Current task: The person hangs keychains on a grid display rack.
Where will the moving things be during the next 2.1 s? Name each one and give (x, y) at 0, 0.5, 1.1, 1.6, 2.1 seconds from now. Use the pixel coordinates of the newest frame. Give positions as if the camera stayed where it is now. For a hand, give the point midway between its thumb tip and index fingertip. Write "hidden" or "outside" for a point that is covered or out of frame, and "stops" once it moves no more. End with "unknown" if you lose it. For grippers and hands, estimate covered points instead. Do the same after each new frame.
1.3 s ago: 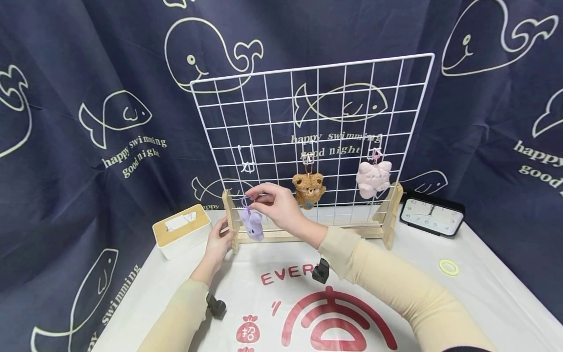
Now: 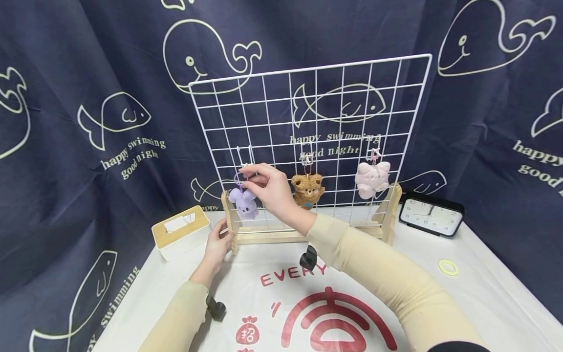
purple plush keychain: (244, 202) (245, 200) (248, 196) (248, 193) (251, 192)
right hand: (246, 179) (246, 176) (249, 173) (251, 170) (260, 170)

